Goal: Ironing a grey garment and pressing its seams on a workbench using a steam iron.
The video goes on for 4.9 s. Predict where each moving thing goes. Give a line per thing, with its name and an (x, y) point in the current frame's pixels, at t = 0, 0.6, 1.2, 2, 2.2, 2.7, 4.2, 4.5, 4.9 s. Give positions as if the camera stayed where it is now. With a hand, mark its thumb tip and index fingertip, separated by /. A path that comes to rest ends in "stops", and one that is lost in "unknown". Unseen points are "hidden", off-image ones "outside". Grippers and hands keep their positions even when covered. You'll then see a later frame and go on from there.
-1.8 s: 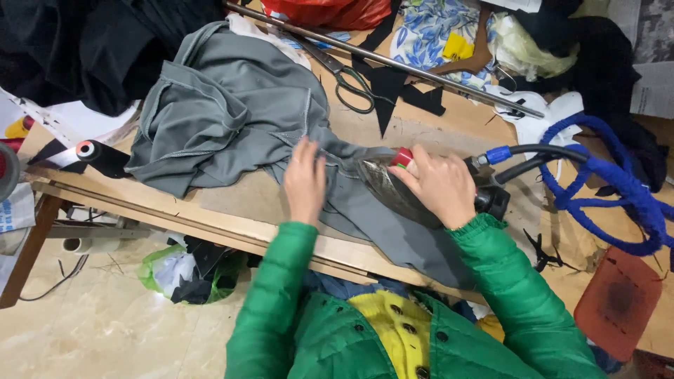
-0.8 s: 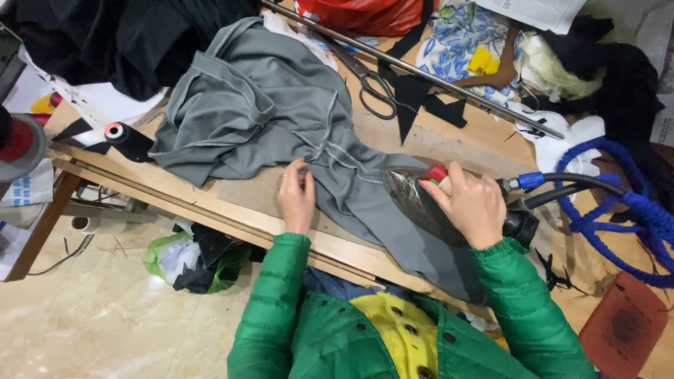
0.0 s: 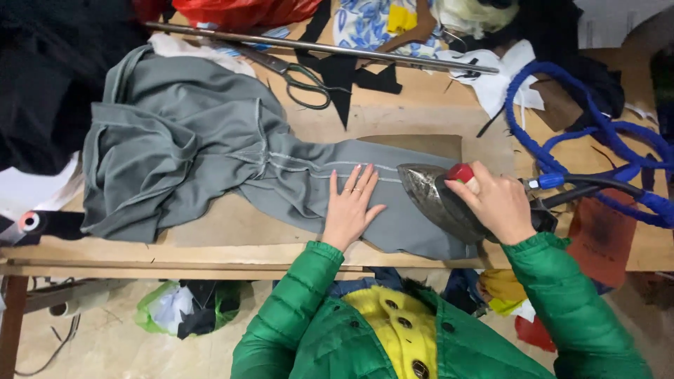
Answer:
steam iron with blue hose: (463, 204) (416, 187) (394, 181) (443, 194) (425, 185) (393, 170) (513, 257) (496, 228) (442, 185)
left hand: (387, 205)/(377, 172) (353, 186)/(335, 161) (350, 189)/(327, 162) (376, 197)/(359, 168) (362, 190)/(341, 166) (357, 188)/(330, 164) (329, 156)/(316, 142) (388, 203)/(381, 168) (375, 200)/(362, 168)
right hand: (449, 188)/(468, 175) (386, 174)/(407, 160) (353, 173)/(376, 153) (420, 181)/(436, 166) (398, 177)/(416, 157) (353, 163)/(369, 138) (504, 245)/(515, 227) (480, 219)/(496, 191) (418, 173)/(434, 157)

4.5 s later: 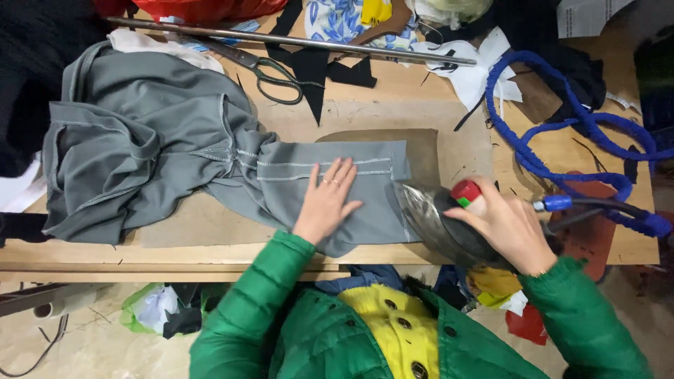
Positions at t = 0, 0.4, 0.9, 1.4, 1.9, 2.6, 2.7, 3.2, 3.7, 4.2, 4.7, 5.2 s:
steam iron with blue hose: (465, 223) (411, 181) (389, 171) stops
left hand: (361, 199)/(354, 164) (348, 197)/(333, 165) (338, 194)/(308, 169) (344, 197)/(317, 171) (343, 194)/(317, 170) (341, 194)/(313, 172) (341, 195)/(314, 172) (340, 195)/(319, 170) stops
right hand: (448, 214)/(466, 186) (386, 169)/(403, 152) (363, 164)/(379, 145) (361, 167)/(375, 142) stops

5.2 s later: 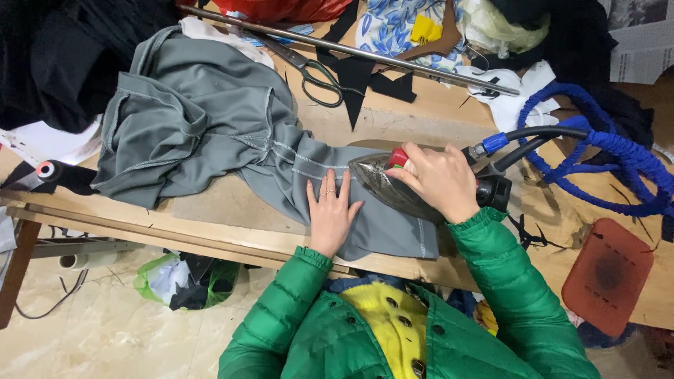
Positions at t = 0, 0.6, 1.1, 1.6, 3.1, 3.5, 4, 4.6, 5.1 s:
steam iron with blue hose: (416, 183) (415, 183) (416, 182) (416, 182) (416, 183) (444, 202) (466, 227) (417, 194) (392, 177)
left hand: (363, 200)/(347, 171) (363, 200)/(347, 171) (363, 199)/(346, 171) (363, 200)/(346, 171) (363, 200)/(346, 172) (376, 204)/(363, 172) (389, 207)/(382, 175) (366, 202)/(349, 172) (357, 204)/(333, 177)
right hand: (388, 172)/(405, 151) (389, 172)/(405, 152) (388, 172)/(405, 152) (388, 173)/(405, 152) (389, 171)/(404, 152) (423, 184)/(442, 173) (453, 210)/(470, 202) (390, 182)/(411, 167) (358, 166)/(380, 148)

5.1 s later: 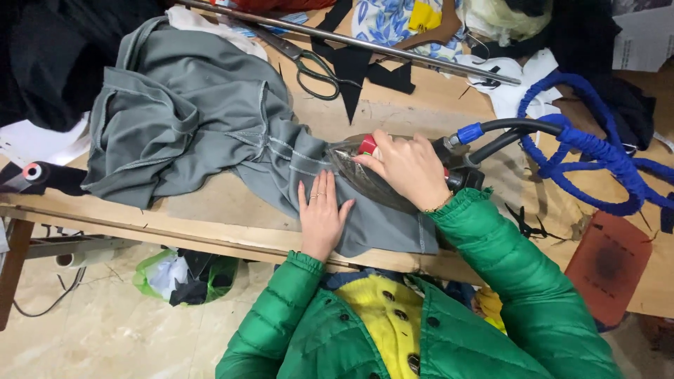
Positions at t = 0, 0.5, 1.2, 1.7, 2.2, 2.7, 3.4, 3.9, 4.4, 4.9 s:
steam iron with blue hose: (392, 173) (392, 173) (391, 173) (433, 207) (461, 225) (415, 190) (406, 182) stops
left hand: (356, 200)/(331, 173) (356, 200)/(330, 172) (357, 202)/(333, 173) (380, 202)/(363, 168) (392, 204)/(382, 170) (369, 199)/(348, 169) (366, 199)/(341, 170) stops
right hand: (357, 162)/(379, 143) (360, 162)/(380, 142) (359, 161)/(377, 140) (408, 191)/(429, 176) (442, 207)/(467, 196) (385, 177)/(409, 160) (375, 168)/(396, 146) stops

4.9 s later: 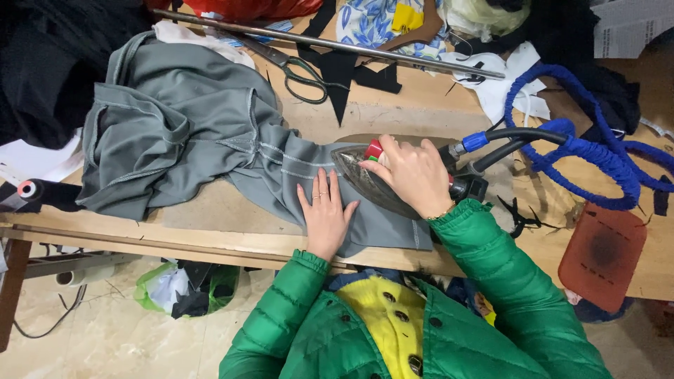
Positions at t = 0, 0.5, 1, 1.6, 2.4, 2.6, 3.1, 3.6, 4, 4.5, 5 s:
steam iron with blue hose: (397, 179) (397, 179) (397, 178) (396, 179) (397, 180) (409, 196) (503, 255) (593, 251) (587, 249) stops
grey garment: (231, 143) (231, 143) (231, 143) (231, 143) (231, 143) (231, 143) (231, 143) (231, 143) (231, 143) (231, 146) (247, 149)
left hand: (359, 201)/(333, 172) (359, 201)/(333, 172) (359, 201)/(333, 172) (359, 201)/(333, 172) (352, 195)/(330, 170) (345, 184)/(329, 160) (407, 202)/(402, 169) (405, 203)/(403, 169) (412, 210)/(406, 171) (390, 253)/(413, 212) (391, 247)/(392, 244)
right hand: (364, 167)/(383, 143) (363, 165)/(383, 144) (365, 164)/(383, 147) (363, 166)/(384, 148) (378, 166)/(387, 149) (398, 186)/(399, 173) (504, 240)/(502, 222) (597, 241)/(612, 223) (564, 228)/(597, 198) (395, 165)/(396, 139) (486, 188)/(489, 182)

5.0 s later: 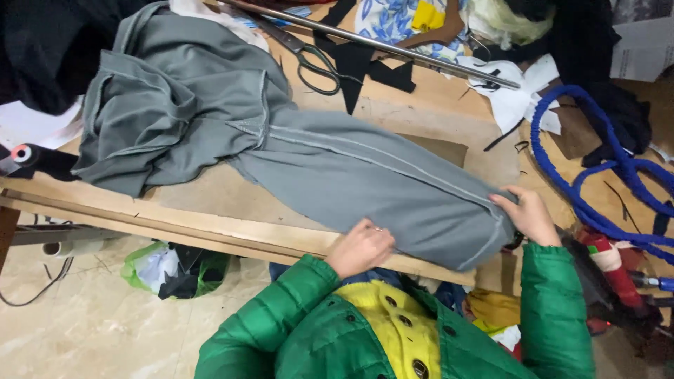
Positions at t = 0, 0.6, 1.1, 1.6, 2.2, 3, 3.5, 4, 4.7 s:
grey garment: (253, 135) (280, 157) (288, 161) (303, 142) (301, 152) stops
left hand: (390, 248)/(392, 244) (427, 260)/(433, 253) (305, 209)/(291, 202) (296, 204)/(292, 206) (302, 187)/(291, 173) (304, 187)/(276, 169) (340, 221)/(330, 199) (310, 212)/(314, 210) (343, 198)/(330, 168)
right hand: (490, 197)/(493, 191) (493, 198)/(496, 189) (332, 137)/(340, 129) (376, 90)/(380, 94) (462, 162)/(473, 157) (441, 157)/(444, 164) (422, 150)/(425, 142) (334, 132)/(339, 132) (364, 150)/(361, 127)

